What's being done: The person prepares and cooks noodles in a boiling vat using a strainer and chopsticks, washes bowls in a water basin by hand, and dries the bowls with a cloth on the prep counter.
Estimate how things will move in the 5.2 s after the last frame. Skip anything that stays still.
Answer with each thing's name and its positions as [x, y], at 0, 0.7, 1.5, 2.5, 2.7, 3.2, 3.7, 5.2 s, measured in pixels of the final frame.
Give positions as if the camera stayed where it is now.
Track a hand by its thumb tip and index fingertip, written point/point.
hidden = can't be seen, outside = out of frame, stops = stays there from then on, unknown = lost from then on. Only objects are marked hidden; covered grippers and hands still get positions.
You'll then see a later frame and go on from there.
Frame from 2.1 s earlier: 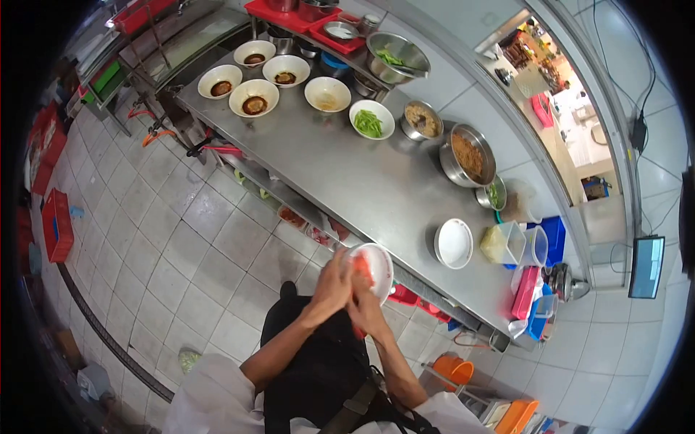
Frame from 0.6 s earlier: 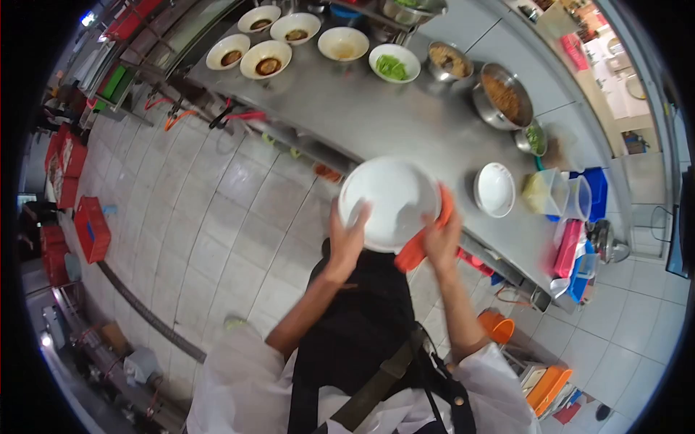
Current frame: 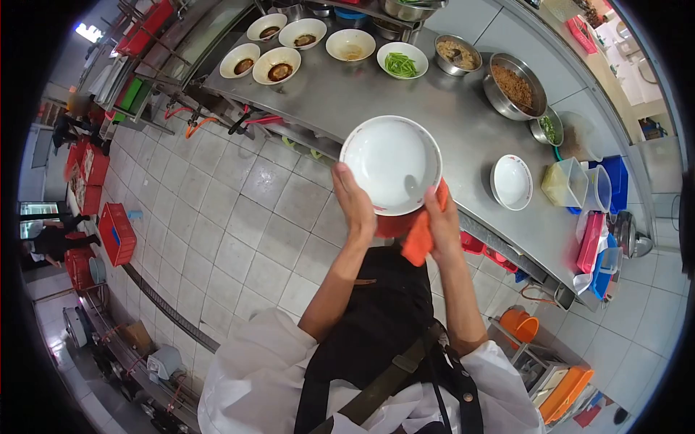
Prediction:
white bowl with patterned rim: [391, 165] [429, 208] [469, 166] [451, 132] stops
orange cloth: [421, 228] [439, 192] [481, 204] [540, 197] [517, 179] [527, 189] [522, 207] [537, 186]
left hand: [343, 166]/[349, 159] [399, 168]/[405, 177] [458, 134]/[452, 142] [482, 145]/[479, 141] [495, 185]/[487, 181] [503, 186]/[497, 180] [500, 195]/[496, 195] [501, 181]/[499, 188]
right hand: [431, 193]/[431, 179] [429, 213]/[429, 197] [474, 172]/[471, 168] [542, 185]/[543, 182] [502, 184]/[505, 172] [518, 196]/[515, 191] [512, 201]/[512, 183] [544, 189]/[537, 181]

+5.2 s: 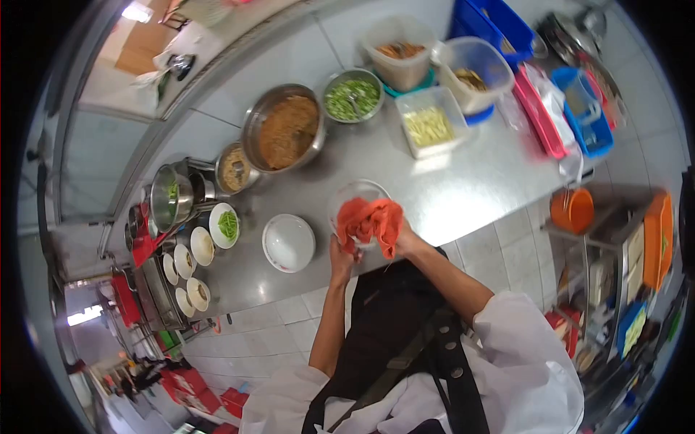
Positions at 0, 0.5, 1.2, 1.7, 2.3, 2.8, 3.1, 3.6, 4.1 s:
white bowl with patterned rim: [359, 212] [391, 244] [375, 229] [355, 225] [367, 209] [367, 209] [367, 209] hidden hidden
orange cloth: [369, 222] [428, 246] [416, 248] [475, 277] [486, 269] [387, 327] [239, 371] [191, 423] [82, 382]
left hand: [350, 238]/[357, 243] [361, 254]/[358, 247] [363, 255]/[371, 251] [340, 248]/[345, 248] [364, 301]/[355, 297] [354, 314]/[355, 305] [244, 376]/[240, 363] [202, 424]/[202, 426] [266, 408]/[267, 406]
right hand: [378, 216]/[368, 212] [403, 232]/[397, 208] [423, 201]/[382, 198] [501, 251]/[473, 253] [492, 267]/[492, 264] [380, 317]/[377, 308] [257, 380]/[243, 365] [167, 406]/[165, 411] [75, 379]/[72, 379]

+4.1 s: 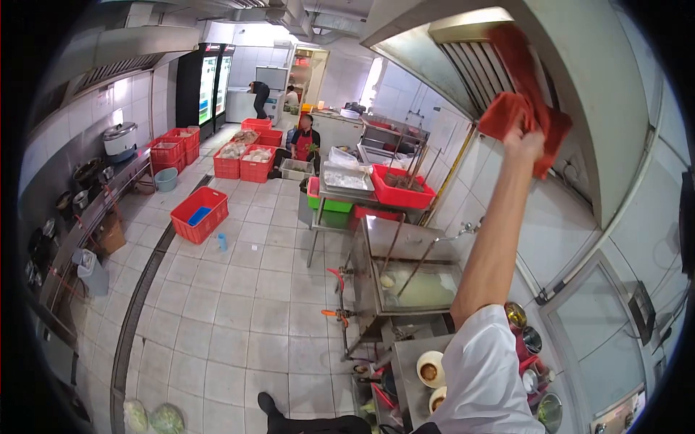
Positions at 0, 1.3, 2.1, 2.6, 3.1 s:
left hand: [257, 429]/[255, 424] [189, 302]/[187, 310] [205, 210]/[205, 213] [211, 172]/[211, 174] [202, 142]/[202, 144]
right hand: [536, 119]/[537, 112] [247, 201]/[246, 202] [263, 182]/[264, 185] [257, 155]/[257, 157] [240, 148]/[241, 150]

